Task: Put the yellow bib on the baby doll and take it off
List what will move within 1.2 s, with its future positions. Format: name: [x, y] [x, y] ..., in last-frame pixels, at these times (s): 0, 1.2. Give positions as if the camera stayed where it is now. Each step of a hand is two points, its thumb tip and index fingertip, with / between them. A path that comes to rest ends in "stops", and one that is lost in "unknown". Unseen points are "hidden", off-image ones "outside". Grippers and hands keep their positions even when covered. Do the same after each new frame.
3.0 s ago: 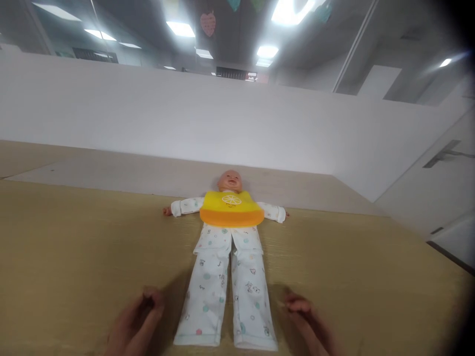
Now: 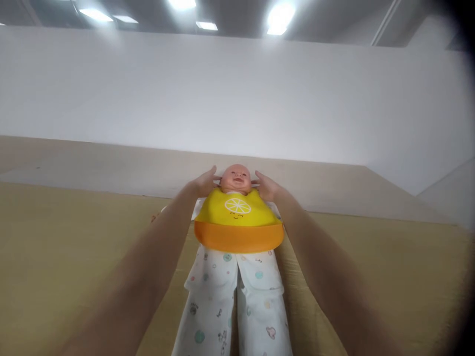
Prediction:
baby doll in white patterned pajamas: [237, 255] outside
yellow bib with orange pocket: [238, 220] [246, 348]
left hand: [217, 165]/[227, 180] [201, 197]/[225, 189]
right hand: [253, 170]/[243, 182] [291, 213]/[266, 202]

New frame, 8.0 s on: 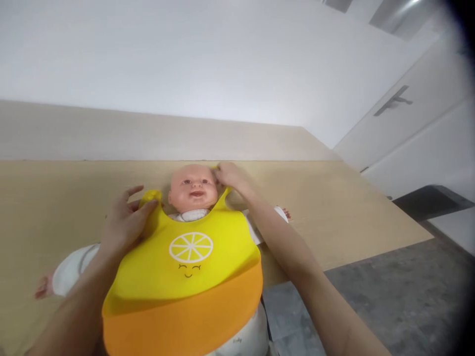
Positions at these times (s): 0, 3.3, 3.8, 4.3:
baby doll in white patterned pajamas: [193, 297] [206, 306] [207, 311] [211, 307]
yellow bib with orange pocket: [187, 277] [311, 203] stops
right hand: [214, 170]/[215, 176] [226, 207]/[221, 202] unknown

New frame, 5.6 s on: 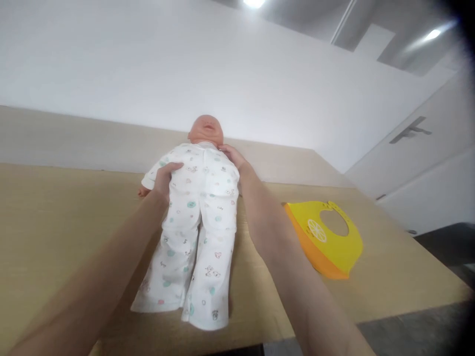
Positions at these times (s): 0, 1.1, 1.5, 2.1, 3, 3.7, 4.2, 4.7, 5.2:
left hand: [184, 168]/[185, 171] [185, 168]/[185, 170] [186, 167]/[186, 171] [186, 162]/[195, 167] [182, 192]/[184, 191] [156, 281]/[157, 237] [173, 287]/[179, 251] [163, 276]/[171, 274] [152, 288]/[170, 271]

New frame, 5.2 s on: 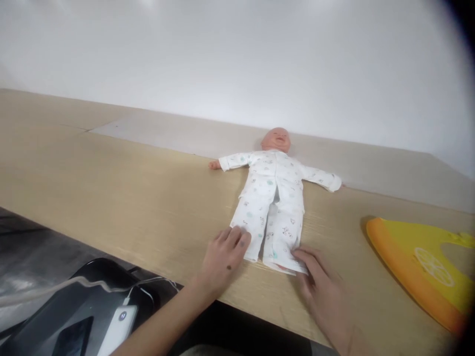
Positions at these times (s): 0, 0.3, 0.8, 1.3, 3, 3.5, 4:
left hand: [236, 245]/[249, 238] [225, 243]/[233, 225] [227, 257]/[242, 240] [254, 281]/[272, 276] [216, 166]/[216, 168] [213, 163]/[212, 163] unknown
right hand: [306, 269]/[295, 255] [306, 271]/[300, 262] [309, 284]/[305, 271] [311, 290]/[306, 278] unknown

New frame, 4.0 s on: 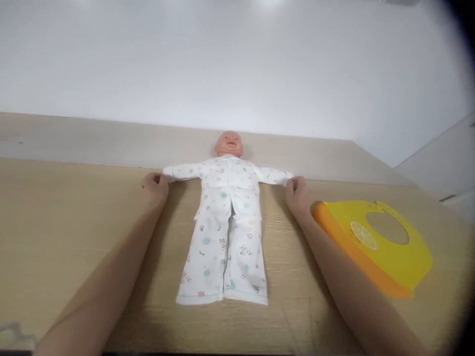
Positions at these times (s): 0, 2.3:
right hand: [290, 180]/[289, 183] [444, 248]/[449, 251]

